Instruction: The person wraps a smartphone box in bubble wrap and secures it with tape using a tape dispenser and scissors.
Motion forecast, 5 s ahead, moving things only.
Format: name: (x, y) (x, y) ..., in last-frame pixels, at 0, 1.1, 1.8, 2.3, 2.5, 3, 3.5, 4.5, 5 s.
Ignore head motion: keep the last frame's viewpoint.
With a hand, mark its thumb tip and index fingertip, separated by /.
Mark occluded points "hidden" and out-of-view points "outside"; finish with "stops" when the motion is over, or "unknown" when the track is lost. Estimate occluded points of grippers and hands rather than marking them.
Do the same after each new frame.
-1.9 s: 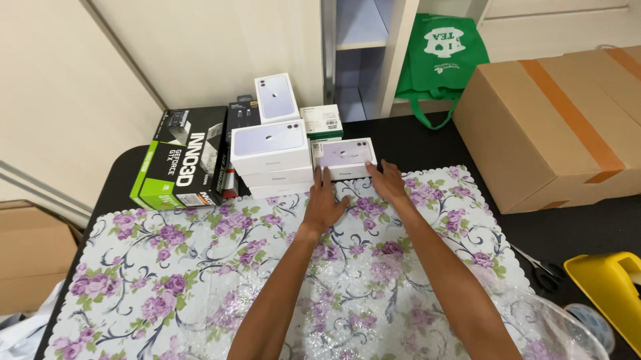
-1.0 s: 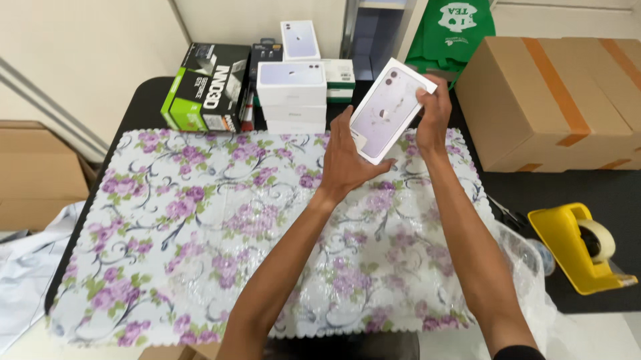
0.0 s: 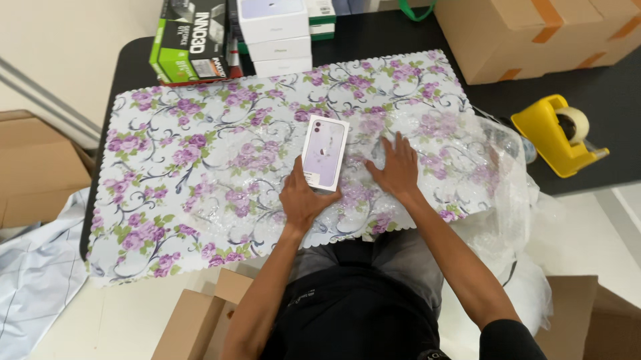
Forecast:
purple and white iPhone box with sticker: (325, 153) (423, 158) (347, 149) (316, 156) (313, 157) (316, 160) (304, 159) stops
clear bubble wrap sheet: (376, 170) (435, 194) (410, 187) (375, 178) (373, 176) (369, 173) (369, 173) (363, 174) (368, 178)
left hand: (338, 189)/(300, 155) (427, 197)/(399, 153) (357, 184)/(320, 150) (342, 186)/(293, 164) (341, 188)/(292, 171) (343, 195)/(296, 173) (323, 179)/(284, 168) (311, 165)/(281, 162) (376, 193)/(366, 169)
right hand: (366, 161)/(382, 139) (474, 175)/(491, 162) (373, 159)/(380, 140) (339, 159)/(338, 132) (337, 163)/(332, 134) (319, 165)/(330, 126) (313, 173)/(319, 122) (363, 167)/(370, 130) (381, 159)/(408, 138)

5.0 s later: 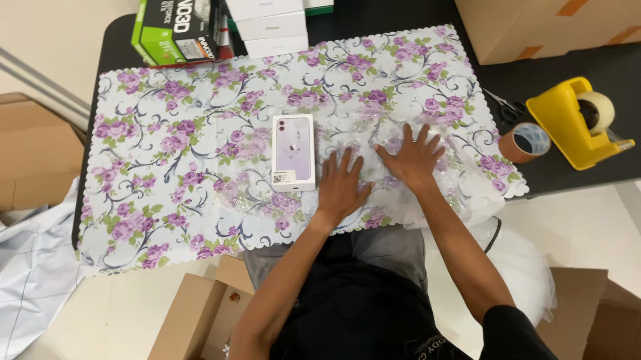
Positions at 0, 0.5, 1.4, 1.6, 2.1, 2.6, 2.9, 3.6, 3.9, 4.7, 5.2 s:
purple and white iPhone box with sticker: (293, 152) (293, 152) (292, 150) (290, 152) (288, 153) (283, 152) (286, 156) (287, 153) (283, 151) (264, 151) (260, 148)
clear bubble wrap sheet: (361, 170) (359, 168) (349, 165) (349, 165) (356, 160) (340, 162) (341, 164) (359, 164) (362, 161) (352, 164) (353, 164)
left hand: (370, 186)/(360, 159) (394, 207)/(379, 172) (304, 174)/(268, 153) (261, 166)/(233, 161) (246, 164)/(235, 168) (244, 150)/(234, 155) (259, 182)/(238, 182) (310, 184)/(260, 167) (307, 185)/(262, 168) (284, 184)/(251, 157) (277, 182)/(244, 155)
right hand: (376, 149)/(407, 125) (377, 148)/(399, 114) (284, 145)/(301, 109) (291, 151)/(308, 111) (301, 183)/(302, 117) (281, 157)/(293, 104) (272, 115)/(254, 106) (264, 128)/(275, 108) (281, 132)/(304, 109) (251, 124)/(275, 108) (326, 158)/(365, 125)

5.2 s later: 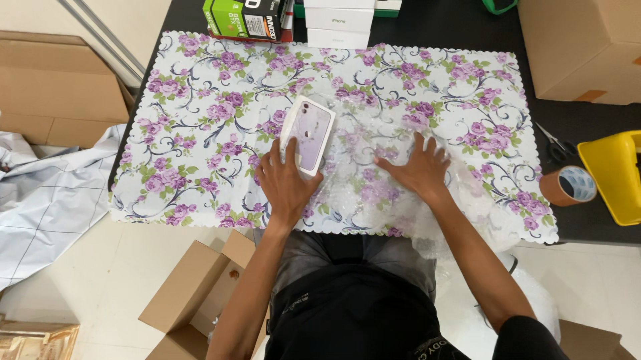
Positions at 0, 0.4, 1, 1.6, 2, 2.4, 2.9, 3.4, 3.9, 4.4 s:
purple and white iPhone box with sticker: (307, 136) (327, 127) (354, 121) (361, 123) (356, 123) (360, 126) (377, 139) (378, 142) (380, 148) (375, 150)
clear bubble wrap sheet: (396, 172) (413, 170) (434, 172) (432, 173) (435, 170) (436, 175) (444, 175) (441, 180) (439, 178) (436, 177)
left hand: (317, 173)/(293, 139) (327, 167)/(317, 133) (347, 153)/(352, 128) (371, 166)/(368, 141) (375, 171)/(365, 149) (361, 156)/(337, 128) (368, 177)/(371, 144) (364, 174)/(382, 156) (367, 193)/(387, 166) (351, 198)/(352, 192)
right hand: (374, 159)/(416, 136) (393, 190)/(426, 143) (413, 189)/(446, 150) (385, 136)/(402, 111) (348, 103)/(387, 97) (353, 110)/(390, 102) (388, 113)/(410, 126) (394, 128)/(410, 140) (399, 129)/(427, 129) (394, 130)/(395, 129)

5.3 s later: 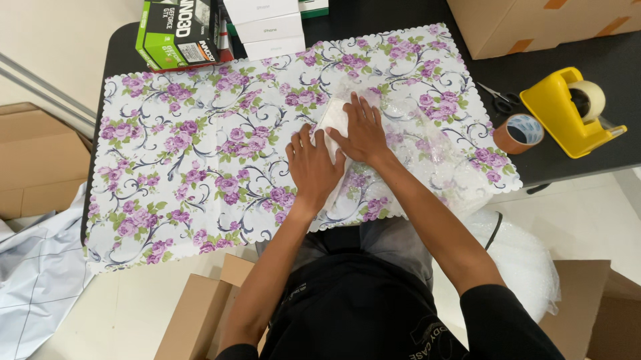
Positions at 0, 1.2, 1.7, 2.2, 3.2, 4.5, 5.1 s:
purple and white iPhone box with sticker: (334, 135) (318, 129) (312, 130) (311, 129) (308, 129) (288, 131) (273, 141)
clear bubble wrap sheet: (399, 152) (386, 157) (381, 160) (380, 162) (384, 162) (365, 153) (344, 159)
left hand: (338, 151)/(323, 136) (324, 165)/(297, 128) (319, 168)/(291, 130) (331, 167)/(299, 127) (314, 173)/(289, 127) (282, 149)/(269, 143) (231, 156)/(225, 148)
right hand: (327, 129)/(344, 110) (340, 154)/(351, 121) (338, 168)/(348, 123) (342, 135)/(339, 128) (333, 137)/(335, 124) (302, 141)/(309, 121) (283, 172)/(295, 123)

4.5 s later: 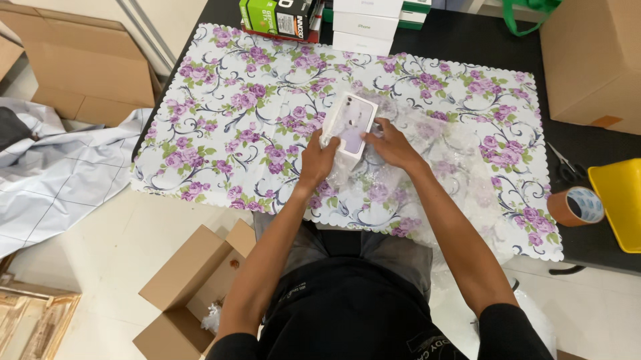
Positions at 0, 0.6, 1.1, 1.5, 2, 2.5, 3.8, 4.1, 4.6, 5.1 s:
purple and white iPhone box with sticker: (350, 126) (334, 130) (337, 131) (336, 131) (335, 133) (331, 132) (324, 128) stops
clear bubble wrap sheet: (416, 172) (394, 170) (393, 169) (387, 169) (387, 169) (387, 169) (387, 165) (396, 165) (395, 163) (401, 160)
left hand: (339, 140)/(327, 131) (289, 130)/(285, 121) (308, 139)/(310, 133) (274, 149)/(273, 134) (274, 146)/(272, 126) (343, 168)/(307, 142) (279, 137)/(275, 138) (302, 135)/(296, 129) (302, 129)/(299, 128) (312, 141)/(312, 131)
right hand: (361, 139)/(372, 123) (333, 161)/(359, 120) (339, 138)/(360, 129) (336, 134)/(363, 121) (327, 136)/(358, 124) (328, 137)/(350, 137) (311, 91)/(307, 93) (315, 90)/(310, 91) (318, 93)/(313, 99) (317, 88)/(322, 99)

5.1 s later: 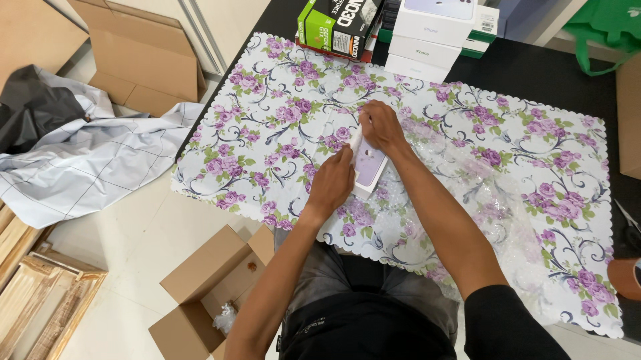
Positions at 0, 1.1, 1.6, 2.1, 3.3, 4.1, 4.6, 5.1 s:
purple and white iPhone box with sticker: (368, 160) (366, 161) (366, 158) (361, 148) (413, 137) (427, 135) stops
clear bubble wrap sheet: (441, 200) (437, 211) (443, 211) (437, 209) (439, 223) (455, 227) (457, 230) (436, 224)
left hand: (349, 168)/(351, 157) (374, 187)/(357, 160) (370, 192)/(355, 157) (354, 184)/(348, 146) (380, 167)/(399, 131) (391, 164)/(412, 129) stops
right hand: (361, 114)/(364, 124) (370, 140)/(355, 135) (372, 139)/(366, 129) (380, 141)/(368, 120) (420, 197)/(450, 166) (387, 216)/(390, 182) (382, 221)/(386, 184) (450, 129)/(454, 108)

